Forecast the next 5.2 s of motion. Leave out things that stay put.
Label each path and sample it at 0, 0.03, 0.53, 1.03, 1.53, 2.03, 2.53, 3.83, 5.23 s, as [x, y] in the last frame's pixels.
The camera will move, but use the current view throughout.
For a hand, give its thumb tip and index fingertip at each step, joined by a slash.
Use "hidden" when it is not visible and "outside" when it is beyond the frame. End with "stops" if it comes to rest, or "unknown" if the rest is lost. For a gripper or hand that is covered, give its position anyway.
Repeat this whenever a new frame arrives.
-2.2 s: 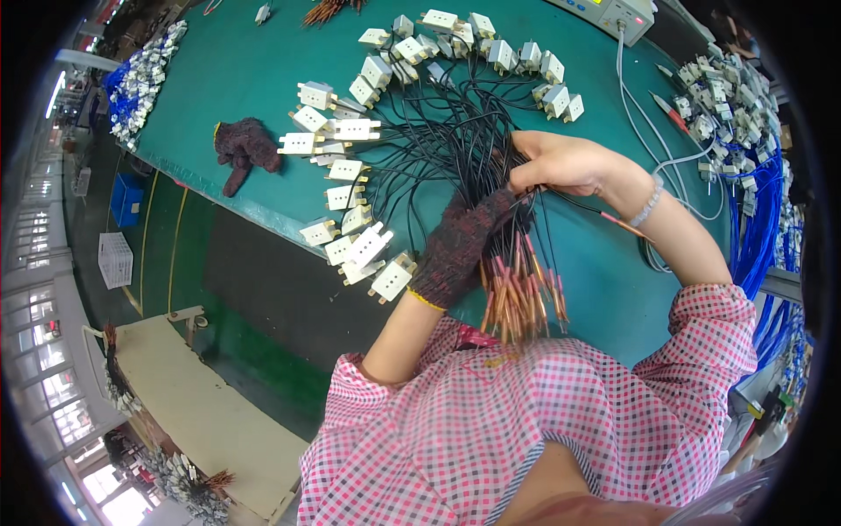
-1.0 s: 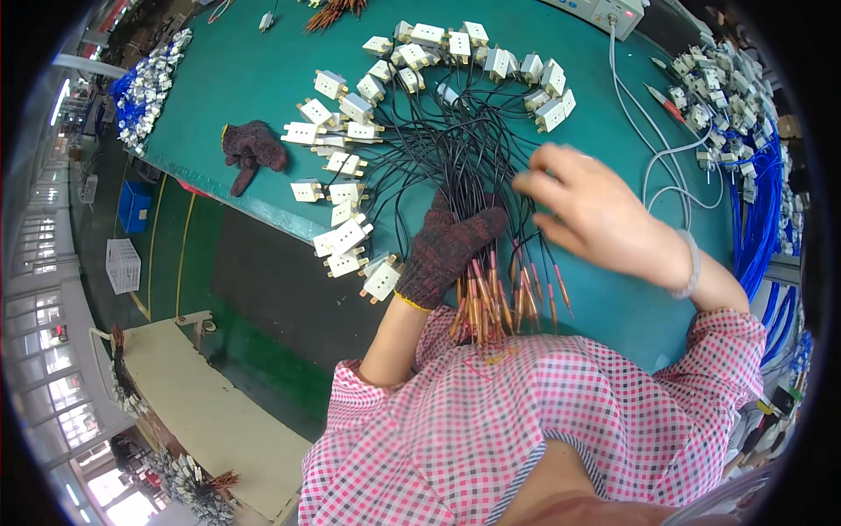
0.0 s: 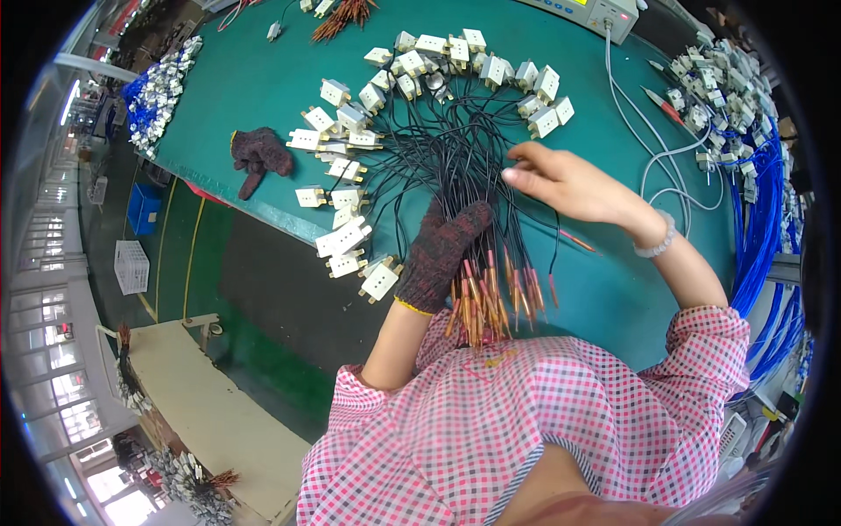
bundle of white thermostats with black leads and copper tips: [460, 178] [462, 178] [463, 177] [474, 173] [471, 172] [734, 286] outside [647, 453] [647, 453]
bundle of white thermostats with black leads and copper tips: [342, 16] [342, 16] [342, 16] [342, 16] [342, 16] [342, 16] [342, 16] hidden [361, 19]
left hand: [483, 211]/[478, 190] [483, 211]/[478, 189] [498, 218]/[469, 194] [493, 245]/[460, 202] [424, 220]/[422, 193] [561, 306]/[606, 325] [571, 440]/[575, 451] [617, 352]/[623, 344] [356, 63]/[336, 64]
right hand: [506, 168]/[520, 160] [499, 176]/[512, 164] [451, 179]/[463, 192] [463, 183]/[462, 179] [481, 209]/[484, 208] [675, 428]/[680, 410] outside [625, 482]/[634, 494] [592, 322]/[584, 324]

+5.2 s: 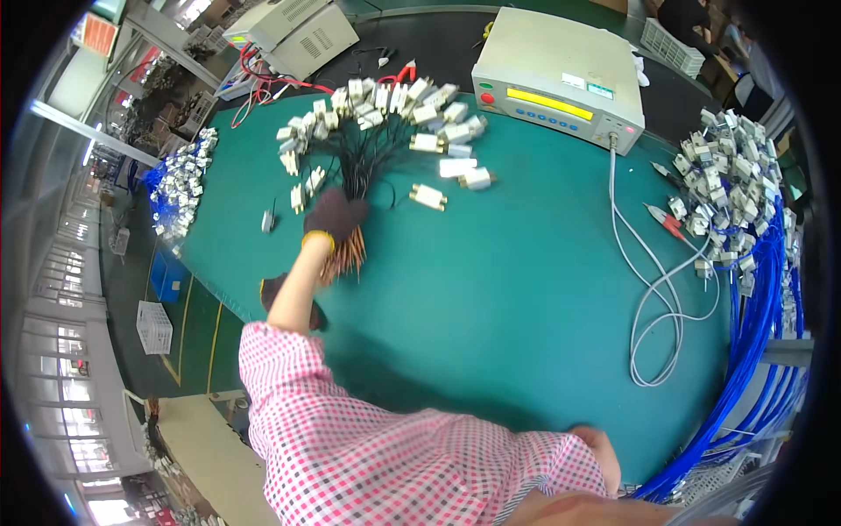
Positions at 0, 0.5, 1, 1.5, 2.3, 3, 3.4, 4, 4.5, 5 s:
bundle of white thermostats with black leads and copper tips: [361, 158] [477, 303] [505, 285] [502, 299] stops
red test clip with grey lead: [666, 221] [666, 221] [666, 221] [660, 256] [679, 298] [693, 296] [691, 294] [689, 295] [698, 325] [509, 497]
black test clip with grey lead: [665, 172] [665, 172] [665, 172] [665, 172] hidden hidden hidden [690, 205] [703, 255] [532, 426]
left hand: [361, 207]/[343, 203] [476, 364]/[452, 352] [474, 346]/[453, 328] [580, 263]/[579, 236] [646, 180]/[660, 166] [671, 177]/[672, 155] [667, 178]/[657, 162] [676, 213]/[684, 200] [689, 261]/[682, 242] [509, 420]/[520, 407]
right hand: [572, 444]/[567, 443] [653, 356]/[659, 345] [670, 378]/[676, 375] [651, 251]/[659, 238] [657, 289]/[672, 287] [676, 296]/[681, 289] [678, 297]/[683, 290] [675, 299]/[685, 291] [670, 310]/[692, 294] [541, 440]/[532, 402]

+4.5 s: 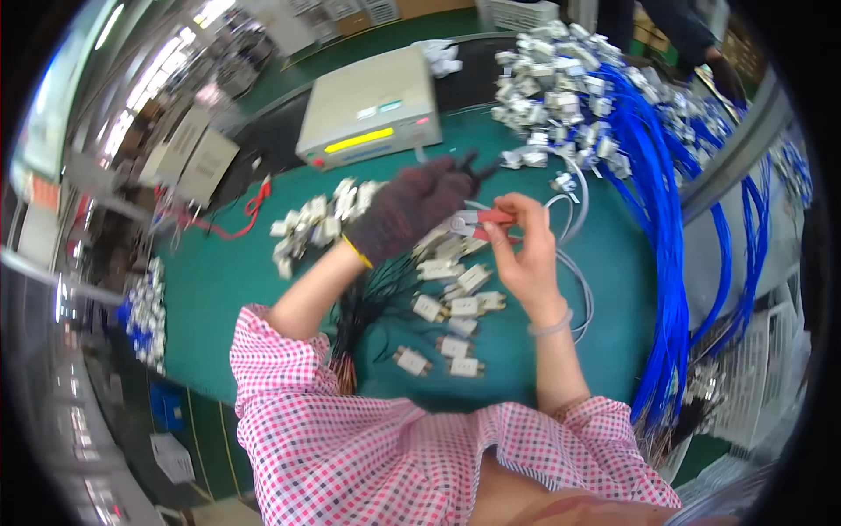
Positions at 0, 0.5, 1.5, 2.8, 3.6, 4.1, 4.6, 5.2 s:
red test clip with grey lead: [481, 224] [411, 409] [377, 414] [562, 228] [404, 365] [451, 302] [398, 297] [332, 293]
black test clip with grey lead: [473, 168] [390, 367] [369, 383] [559, 196] [378, 337] [428, 265] [367, 263] [312, 270]
white thermostat with brass terminals: hidden [309, 344] [309, 344] [309, 344] [303, 337] [297, 351] [304, 340] [309, 362]
left hand: [461, 182]/[461, 173] [368, 380]/[385, 371] [357, 388]/[363, 381] [353, 375]/[350, 374] [327, 339]/[310, 321] [315, 357]/[287, 349] [327, 355]/[297, 337] [327, 367]/[304, 355]
right hand: [488, 232]/[496, 205] [389, 385]/[376, 358] [357, 410]/[349, 372] [543, 217]/[540, 197] [382, 346]/[376, 344] [426, 287]/[415, 272] [364, 289]/[355, 276] [315, 285]/[301, 281]

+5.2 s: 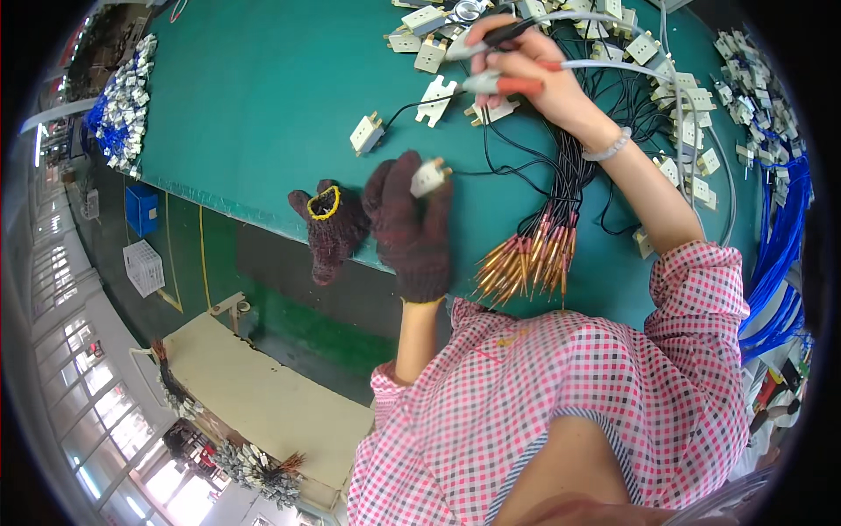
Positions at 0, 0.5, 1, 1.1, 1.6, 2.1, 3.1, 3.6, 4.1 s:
red test clip with grey lead: [503, 84] [503, 66] [520, 55] [532, 50] [515, 48] [517, 46] [461, 191] [458, 203] [461, 126]
black test clip with grey lead: [493, 37] [506, 19] [536, 12] [550, 11] [540, 9] [540, 7] [405, 152] [402, 161] [428, 81]
white thermostat with brass terminals: [430, 176] [436, 168] [442, 158] [442, 158] [442, 158] [442, 158] [409, 205] [412, 215] [427, 208]
small shiny metal piece: [467, 11] [467, 11] [467, 11] [467, 11] [479, 13] [353, 44] hidden hidden hidden
left hand: [450, 189]/[414, 160] [483, 136]/[464, 103] [446, 59]/[436, 41] [459, 52]/[452, 30] [464, 42]/[446, 0] [382, 51]/[344, 26] [408, 212]/[398, 179] [412, 215]/[407, 192] [411, 211]/[381, 164]
right hand: [493, 60]/[469, 45] [505, 38]/[490, 25] [515, 29]/[515, 6] [529, 24]/outside [519, 19]/outside [521, 20]/outside [443, 171]/[438, 178] [430, 184]/[401, 185] [454, 109]/[413, 102]

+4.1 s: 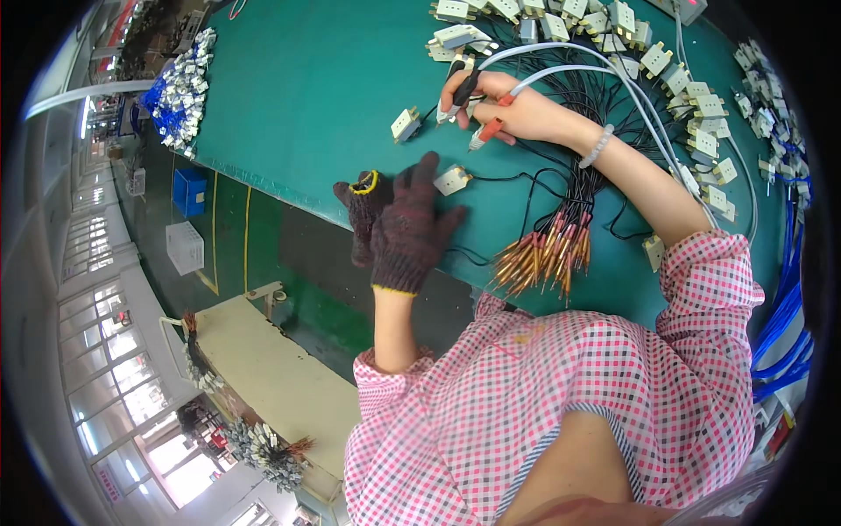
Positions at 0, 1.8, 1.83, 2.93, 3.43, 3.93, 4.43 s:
red test clip with grey lead: [488, 130] [484, 184] [484, 183] [490, 153] [493, 150] [483, 159] [493, 247]
black test clip with grey lead: [460, 89] [444, 163] [443, 162] [433, 120] [430, 120] [424, 129] [448, 223]
white thermostat with brass terminals: [406, 125] [406, 125] [410, 116] [457, 173] [455, 174] [456, 180] [456, 167]
left hand: [442, 206]/[418, 161] [444, 164]/[428, 128] [429, 150]/[410, 120] [460, 189]/[444, 143] [459, 192]/[448, 146] [465, 193]/[452, 149] [417, 113]/[438, 100]
right hand: [481, 115]/[447, 107] [479, 176]/[461, 178] [476, 198]/[454, 197] [472, 136]/[470, 153] [477, 133]/[464, 149] [459, 143]/[472, 153] [479, 241]/[454, 234]

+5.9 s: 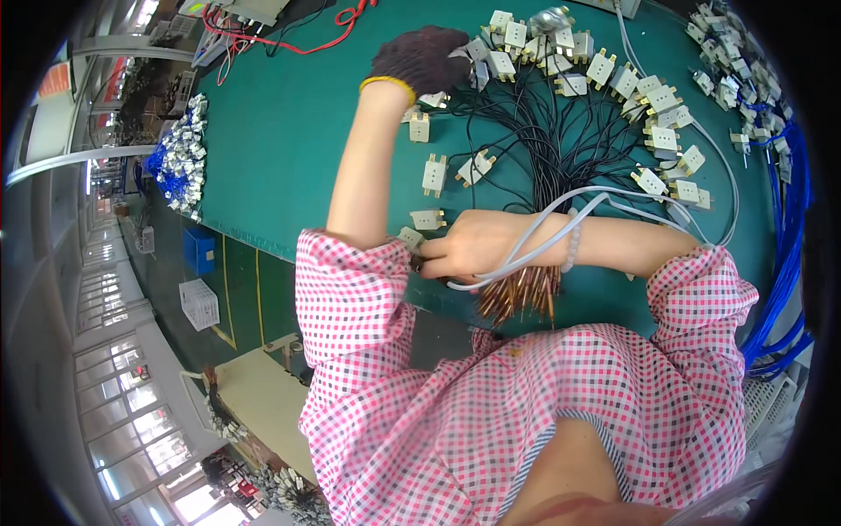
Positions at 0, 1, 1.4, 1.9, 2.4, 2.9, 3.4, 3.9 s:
red test clip with grey lead: hidden [476, 161] [474, 168] [489, 181] [553, 27] [553, 18] [445, 187] [418, 188]
black test clip with grey lead: [420, 263] [410, 140] [415, 144] [430, 155] [485, 8] outside [386, 146] [361, 155]
white thermostat with brass terminals: [463, 55] [438, 187] [437, 188] [441, 209] [450, 235] stops
white thermostat with brass terminals: hidden [397, 115] [397, 115] [397, 115] [412, 86] [426, 61] [369, 197] [374, 202]
left hand: [466, 63]/[461, 41] [427, 196]/[410, 158] [423, 198]/[408, 160] [430, 237]/[427, 188] [463, 100]/[457, 94] [450, 81]/[421, 47] [359, 205]/[340, 174] [365, 215]/[348, 179]
right hand: [456, 275]/[431, 270] [460, 152]/[435, 168] [451, 154]/[457, 164] [470, 156]/[443, 167] [545, 4]/outside outside [429, 167]/[394, 177] [402, 176]/[373, 185]

